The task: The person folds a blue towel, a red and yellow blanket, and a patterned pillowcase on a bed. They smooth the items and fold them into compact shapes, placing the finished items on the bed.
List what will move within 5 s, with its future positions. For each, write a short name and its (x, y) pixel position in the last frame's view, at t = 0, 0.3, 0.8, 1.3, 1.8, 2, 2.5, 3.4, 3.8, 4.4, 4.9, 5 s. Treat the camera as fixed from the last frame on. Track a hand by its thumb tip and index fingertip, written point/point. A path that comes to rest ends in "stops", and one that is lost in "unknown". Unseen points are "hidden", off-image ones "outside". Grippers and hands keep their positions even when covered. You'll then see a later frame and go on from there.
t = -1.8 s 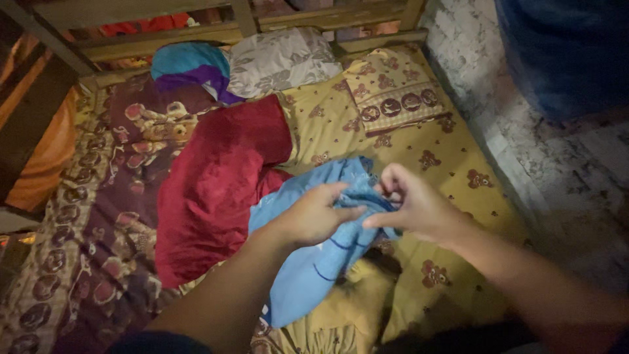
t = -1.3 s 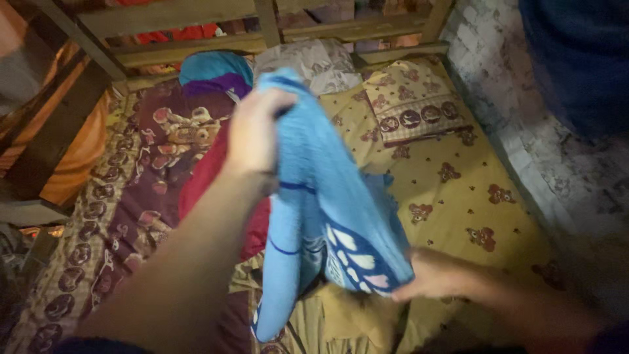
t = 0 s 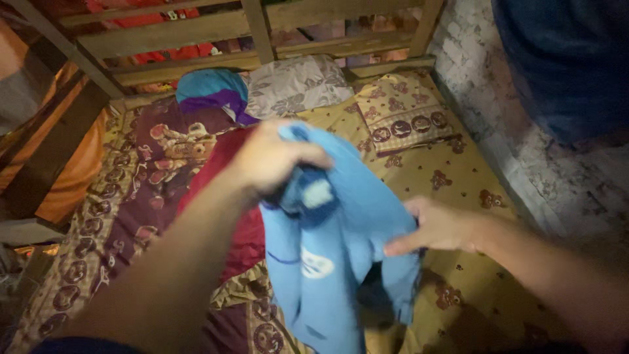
blue leaf-print towel: (339, 231) (334, 215) (309, 196) (327, 203) (327, 211) (325, 213) (352, 215) (353, 263) (329, 231) (304, 207) (303, 194) (297, 191)
left hand: (325, 159)/(324, 150) (282, 122)/(281, 110) (241, 108)/(222, 99) (243, 91)/(226, 92) (212, 87)/(192, 86) (200, 72)/(183, 74) (250, 166)/(214, 125) (341, 209)/(340, 181) (267, 159)/(265, 154) (260, 138)/(261, 135) (258, 126)/(264, 121) (266, 124)/(271, 119)
right hand: (386, 248)/(378, 232) (412, 229)/(410, 202) (402, 229)/(398, 209) (403, 234)/(406, 215) (410, 257)/(393, 257) (413, 289)/(403, 274) (429, 201)/(446, 182) (376, 257)/(369, 206) (405, 271)/(402, 261) (360, 310)/(356, 289) (378, 256)/(372, 231) (377, 258)/(372, 221)

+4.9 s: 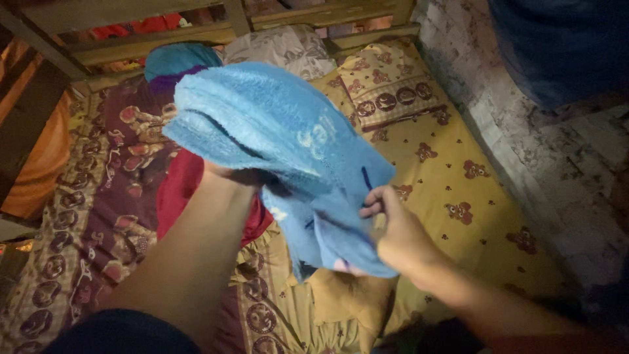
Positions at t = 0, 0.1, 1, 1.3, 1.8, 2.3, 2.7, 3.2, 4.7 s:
blue leaf-print towel: (295, 162) (289, 159) (306, 173) (303, 174) (284, 172) (271, 159) (282, 167) (278, 174) (282, 170)
left hand: (245, 89)/(251, 84) (253, 87)/(259, 82) (231, 120)/(200, 109) (223, 120)/(198, 118) (217, 112)/(189, 114) (221, 98)/(196, 100) (223, 93)/(197, 94) (234, 90)/(205, 89) (241, 99)/(206, 96)
right hand: (371, 223)/(366, 199) (370, 226)/(365, 189) (462, 164)/(456, 157) (453, 167)/(443, 168) (410, 223)/(403, 218) (413, 212)/(415, 205) (412, 233)/(382, 226) (381, 252)/(357, 231) (400, 184)/(395, 184)

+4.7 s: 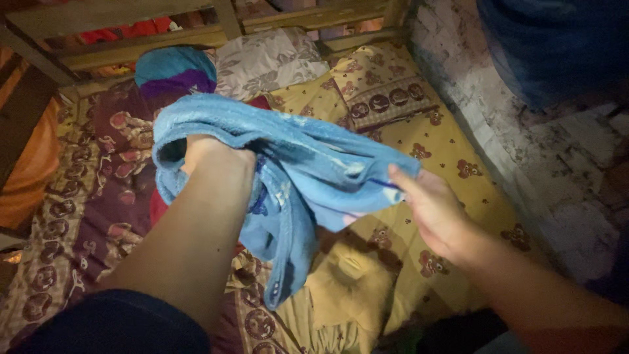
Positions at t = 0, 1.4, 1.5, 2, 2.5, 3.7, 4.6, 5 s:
blue leaf-print towel: (280, 167) (347, 165) (344, 175) (331, 197) (343, 201) (362, 197) (420, 190) (403, 173)
left hand: (235, 99)/(200, 100) (247, 152)/(211, 109) (225, 157)/(201, 126) (195, 180)/(176, 149) (198, 128)/(194, 143) (366, 137)/(357, 121) (246, 245)/(247, 225) (273, 159)/(279, 156)
right hand: (397, 171)/(391, 173) (531, 97)/(533, 86) (535, 92)/(538, 82) (544, 100)/(536, 95) (488, 99)/(478, 95) (390, 121)/(380, 114) (591, 32)/(567, 48) (620, 96)/(628, 84)

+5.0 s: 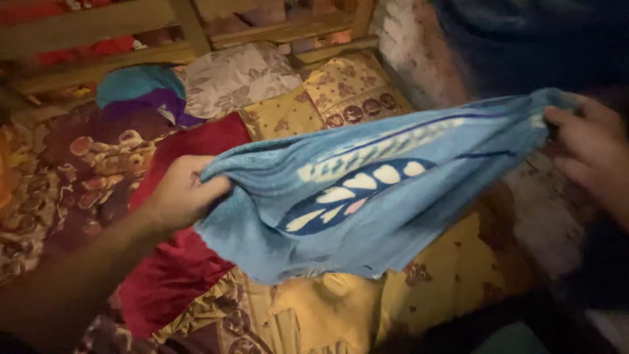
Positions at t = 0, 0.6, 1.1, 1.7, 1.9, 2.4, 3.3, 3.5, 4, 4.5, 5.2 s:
blue leaf-print towel: (364, 192) (330, 192) (316, 217) (326, 84) (323, 107) (327, 228) (313, 212) (309, 210) (318, 216) (329, 199) (317, 178)
left hand: (226, 189)/(233, 185) (137, 205)/(130, 180) (183, 191)/(174, 170) (119, 59)/(118, 52) (162, 146)/(167, 143) (203, 303)/(196, 297) (196, 212)/(162, 222) (224, 232)/(217, 252) (222, 193)/(217, 210) (232, 207)/(236, 232) (205, 176)/(220, 184)
right hand: (548, 109)/(554, 97) (525, 115)/(526, 110) (481, 153)/(472, 153) (521, 53)/(498, 48) (520, 78)/(497, 71) (463, 203)/(459, 206) (393, 149)/(408, 141) (394, 179)/(402, 190) (406, 170)/(415, 167) (415, 166)/(428, 183) (440, 174)/(436, 181)

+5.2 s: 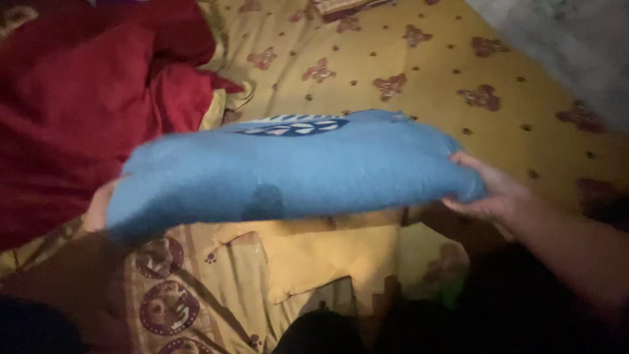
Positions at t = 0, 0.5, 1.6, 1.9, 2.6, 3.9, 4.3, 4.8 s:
blue leaf-print towel: (295, 172) (447, 202) outside outside (560, 284) hidden hidden hidden
red and yellow blanket: (93, 103) (93, 103) (93, 103) (93, 103) (93, 103) (86, 76) (139, 52) (159, 74)
left hand: (139, 182)/(165, 188) (332, 103)/(347, 117) (571, 234)/(516, 222) (525, 247)/(504, 207) (356, 181)/(337, 165) (36, 190)/(67, 198) (149, 93)/(172, 95) (150, 143)/(194, 159)
right hand: (454, 160)/(445, 166) (626, 293)/(606, 287) outside outside (467, 236)/(497, 208) (220, 123)/(232, 135) (239, 57)/(223, 110) (249, 14)/(227, 13)

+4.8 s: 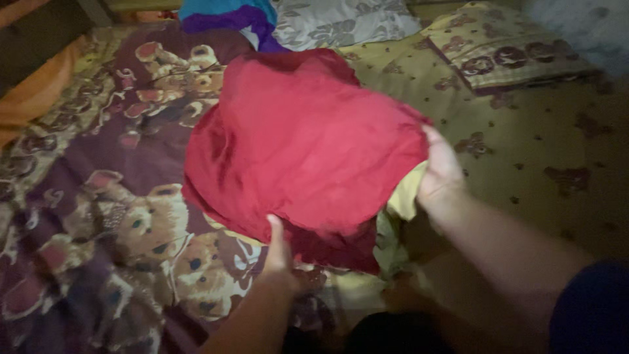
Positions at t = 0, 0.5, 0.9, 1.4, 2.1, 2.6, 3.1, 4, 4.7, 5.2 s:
red and yellow blanket: (307, 157) (339, 149) (319, 156) (228, 173) (284, 193) (287, 184) (301, 192) (283, 188) (317, 156) (333, 190)
left hand: (276, 217)/(305, 236) (236, 194)/(263, 211) (251, 175)/(263, 177) (147, 172)/(170, 168) (225, 238)/(168, 235) (346, 291)/(318, 227) (298, 306)/(287, 285) (21, 350)/outside (414, 184)/(422, 155) (320, 231)/(295, 229)
right hand: (414, 126)/(391, 121) (502, 169)/(470, 181) (413, 225)/(415, 226) (348, 146)/(311, 163) (398, 190)/(397, 208) (391, 157)/(379, 169) (438, 162)/(428, 159) (445, 186)/(432, 182) (409, 190)/(436, 182) (428, 179)/(408, 203)

